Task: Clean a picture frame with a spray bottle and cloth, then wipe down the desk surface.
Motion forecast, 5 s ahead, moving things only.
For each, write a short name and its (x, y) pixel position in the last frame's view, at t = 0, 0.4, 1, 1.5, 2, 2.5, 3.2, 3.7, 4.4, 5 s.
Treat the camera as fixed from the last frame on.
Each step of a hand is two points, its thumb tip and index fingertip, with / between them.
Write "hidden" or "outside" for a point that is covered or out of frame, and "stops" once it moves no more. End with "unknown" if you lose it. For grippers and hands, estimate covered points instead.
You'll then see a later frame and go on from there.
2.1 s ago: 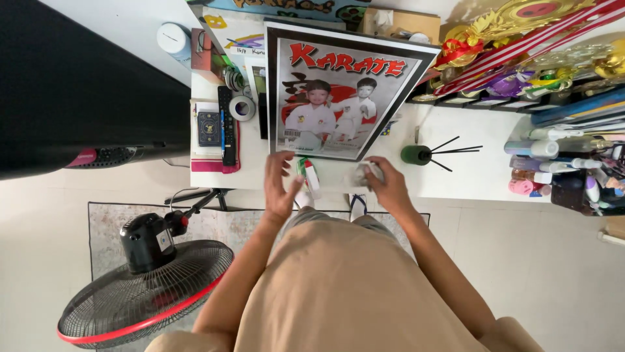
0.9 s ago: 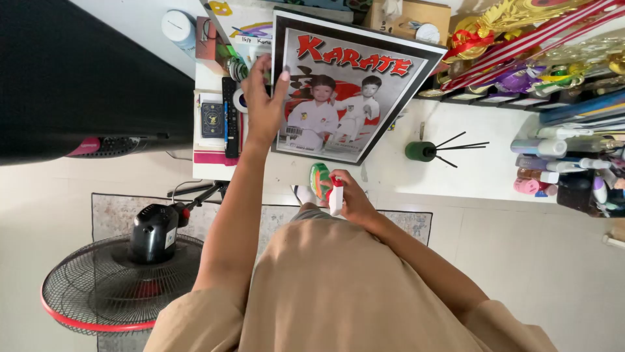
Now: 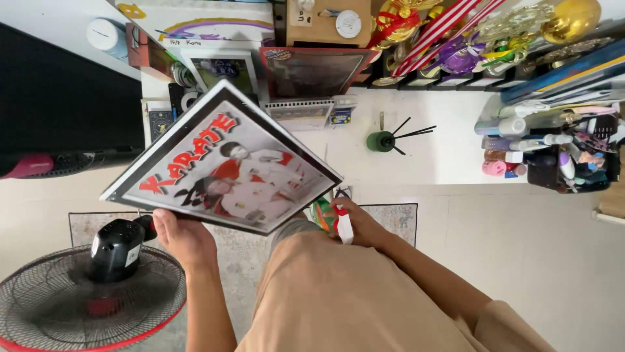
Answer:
framed karate picture: (229, 166) (264, 195) (279, 198) (271, 182) (269, 182) (274, 183) stops
green spray bottle with white and red trigger: (332, 218) (384, 227) (337, 208) (307, 207) (312, 206) (349, 212) (419, 217) (442, 220) (477, 206) (476, 198)
grayish white cleaning cloth: hidden hidden hidden hidden hidden hidden hidden (406, 254) (415, 228) (413, 219)
left hand: (157, 211)/(166, 197) (210, 241)/(214, 229) (241, 247)/(243, 233) (233, 228)/(240, 219) (233, 229)/(240, 214) (277, 234)/(271, 232) (415, 239)/(423, 237) (398, 254)/(395, 249) (409, 212)/(409, 210) (406, 205)/(406, 203)
right hand: (331, 239)/(328, 219) (383, 246)/(377, 226) (338, 225)/(333, 204) (307, 222)/(305, 200) (309, 220)/(309, 201) (345, 226)/(346, 206) (419, 215)/(420, 207) (443, 214)/(455, 196) (460, 190)/(463, 180) (460, 183)/(463, 174)

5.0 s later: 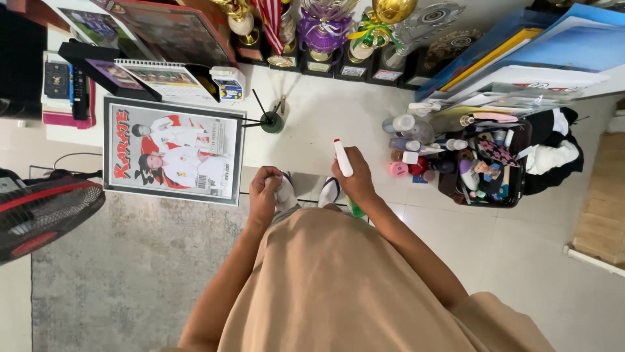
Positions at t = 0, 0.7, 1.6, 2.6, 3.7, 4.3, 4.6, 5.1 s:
green spray bottle with white and red trigger: (349, 179) (366, 175) (343, 163) (337, 197) (360, 173) (317, 74) (317, 64) (281, 150)
grayish white cleaning cloth: (284, 194) (281, 174) (270, 179) (280, 184) (283, 181) (269, 181) (258, 181) (236, 194)
left hand: (278, 178)/(279, 177) (278, 156)/(281, 155) (265, 162)/(267, 161) (275, 170)/(277, 169) (277, 168)/(280, 167) (260, 169)/(262, 170) (250, 172)/(253, 171) (224, 188)/(225, 187)
right hand: (336, 162)/(340, 153) (361, 153)/(367, 148) (327, 142)/(332, 135) (332, 196)/(333, 185) (346, 160)/(352, 145) (289, 83)/(299, 55) (292, 77)/(304, 54) (252, 162)/(248, 134)

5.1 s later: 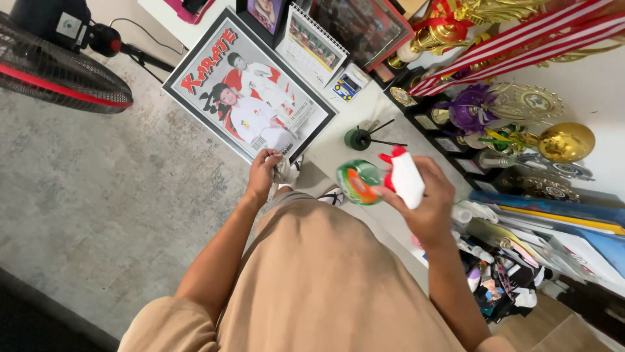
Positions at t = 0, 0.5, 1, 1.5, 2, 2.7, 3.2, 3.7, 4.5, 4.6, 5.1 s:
green spray bottle with white and red trigger: (379, 180) (300, 102) (295, 101) (290, 104) (302, 106) stops
grayish white cleaning cloth: (283, 169) (268, 164) (268, 158) (269, 159) (274, 155) (393, 213) (451, 242) (442, 247) (397, 239) (395, 239) (393, 220)
left hand: (278, 157)/(278, 156) (258, 152)/(260, 152) (259, 147)/(262, 146) (259, 145)/(261, 144) (260, 149)/(266, 139) (366, 202)/(385, 189) (413, 225)/(424, 224) (420, 233)/(423, 210) (383, 229)/(388, 210) (382, 230)/(389, 208) (369, 219)/(369, 197)
right hand: (374, 187)/(392, 165) (291, 104)/(302, 84) (287, 106)/(295, 83) (286, 114)/(298, 81) (306, 142)/(311, 128) (421, 223)/(421, 212) (512, 250)/(522, 243) (480, 260)/(490, 251) (416, 247)/(428, 234) (414, 246)/(426, 234) (415, 219)/(423, 200)

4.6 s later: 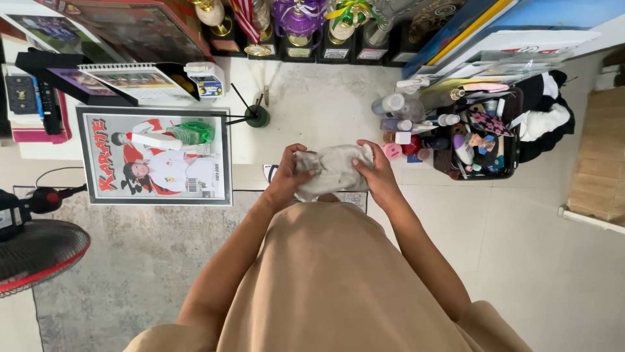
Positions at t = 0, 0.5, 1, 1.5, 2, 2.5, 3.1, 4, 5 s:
grayish white cleaning cloth: (332, 170) (320, 155) (300, 119) (293, 107) (287, 98) (296, 95) (306, 88) (318, 84) (324, 125)
left hand: (313, 173)/(306, 150) (306, 171)/(293, 154) (261, 194)/(257, 184) (257, 242)/(255, 240) (255, 232)/(254, 230) (252, 233)/(251, 229) (238, 235)/(238, 232) (219, 223)/(221, 220) (228, 225)/(229, 223)
right hand: (352, 162)/(356, 143) (328, 141)/(321, 119) (294, 137)/(295, 109) (284, 115)/(269, 103) (268, 100)/(263, 77) (281, 93)/(289, 65) (296, 80)/(316, 58) (312, 69)/(344, 58) (316, 120)/(348, 109)

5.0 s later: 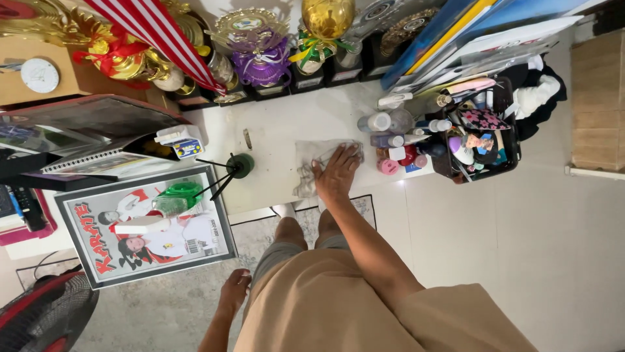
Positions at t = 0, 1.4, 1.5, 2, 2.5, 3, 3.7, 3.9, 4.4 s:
grayish white cleaning cloth: (324, 164) (331, 176) (340, 181) (351, 214) (358, 213) (368, 171) (292, 148) (264, 136) (259, 132)
left hand: (249, 276)/(249, 272) (268, 266)/(268, 263) (273, 264)/(273, 265) (318, 219)/(317, 211) (314, 210)/(305, 195) (306, 222)/(303, 215) (301, 267)/(298, 260) (303, 246)/(302, 240) (309, 233)/(306, 228)
right hand: (315, 161)/(345, 144) (343, 164)/(332, 168) (354, 169)/(337, 169) (355, 216)/(323, 185) (343, 207)/(328, 178) (334, 189)/(325, 166) (297, 160)/(277, 150) (275, 150)/(252, 141) (257, 153)/(240, 136)

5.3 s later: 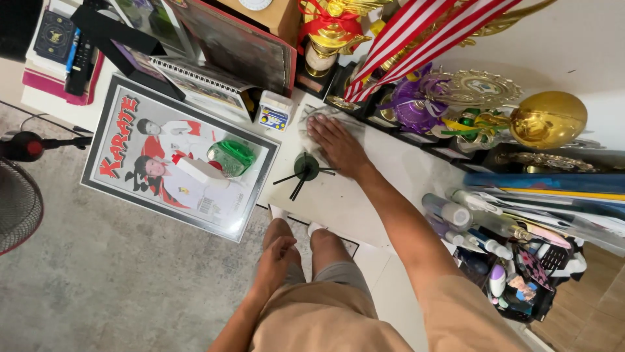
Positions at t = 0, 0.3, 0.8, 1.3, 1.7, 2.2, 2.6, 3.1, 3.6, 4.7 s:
grayish white cleaning cloth: (329, 130) (346, 137) (398, 165) (397, 167) (407, 174) (395, 165) (366, 150) (361, 143) (402, 167) (412, 178)
left hand: (292, 248)/(293, 241) (288, 249)/(289, 243) (295, 248)/(296, 241) (292, 248)/(294, 241) (289, 248)/(290, 240) (285, 247)/(286, 240) (278, 246)/(279, 240) (275, 247)/(276, 241) (277, 248)/(278, 242) (270, 241)/(271, 235)
right hand: (322, 150)/(310, 125) (330, 150)/(328, 124) (374, 164)/(391, 144) (376, 160)/(397, 144) (392, 159)/(414, 148) (372, 158)/(389, 139) (341, 150)/(352, 127) (337, 146)/(347, 123) (383, 156)/(407, 145) (403, 163)/(430, 166)

